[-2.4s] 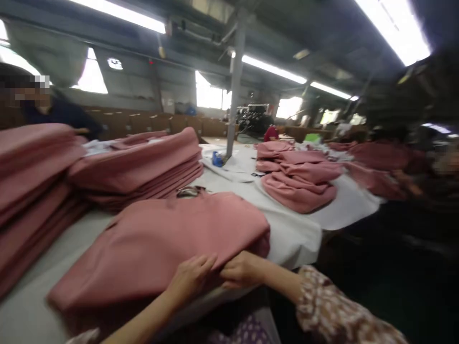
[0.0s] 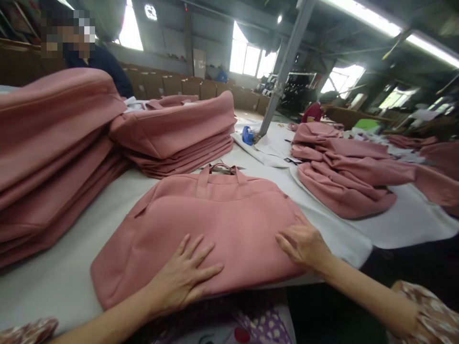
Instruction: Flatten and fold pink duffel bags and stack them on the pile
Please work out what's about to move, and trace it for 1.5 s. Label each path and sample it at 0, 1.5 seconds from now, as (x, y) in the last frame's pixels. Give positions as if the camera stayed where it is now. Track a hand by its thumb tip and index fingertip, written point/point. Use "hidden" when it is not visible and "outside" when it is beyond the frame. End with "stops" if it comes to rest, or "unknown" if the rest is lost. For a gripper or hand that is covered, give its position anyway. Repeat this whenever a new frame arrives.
pink duffel bag: (212, 232) (223, 238)
left hand: (206, 286)/(221, 267) (129, 255)/(148, 241)
right hand: (278, 239)/(277, 237) (290, 237)/(297, 221)

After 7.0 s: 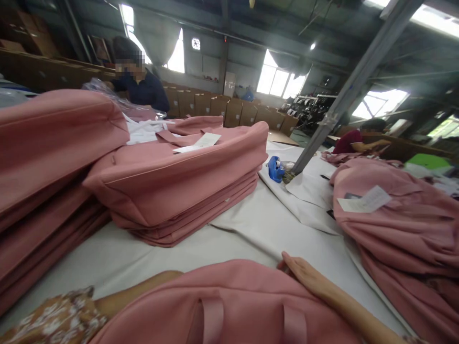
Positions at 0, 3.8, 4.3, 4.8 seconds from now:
pink duffel bag: (240, 311) (243, 340) outside outside
right hand: (281, 253)/(279, 274) (305, 289)/(311, 314) outside outside/(300, 332)

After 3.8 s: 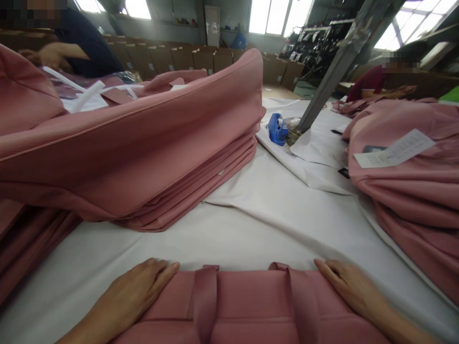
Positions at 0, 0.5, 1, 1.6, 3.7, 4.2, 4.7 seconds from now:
pink duffel bag: (247, 313) outside (247, 337) outside hidden hidden hidden
left hand: (173, 268)/(173, 273) (175, 260)/(167, 275) (174, 259)/(168, 274) (171, 251)/(169, 261) unknown
right hand: (314, 257)/(319, 278) outside outside/(310, 311) (328, 313)/(323, 279) unknown

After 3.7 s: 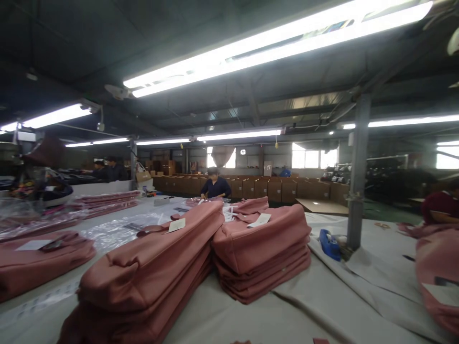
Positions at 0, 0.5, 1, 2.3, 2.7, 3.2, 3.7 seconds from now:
pink duffel bag: hidden hidden (263, 225) (251, 230) (247, 229) (247, 228) (246, 232)

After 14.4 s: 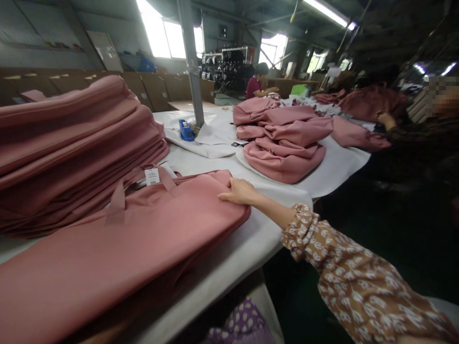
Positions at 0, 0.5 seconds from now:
pink duffel bag: (122, 248) (129, 242)
right hand: (220, 196)/(229, 189) (214, 182)/(216, 178)

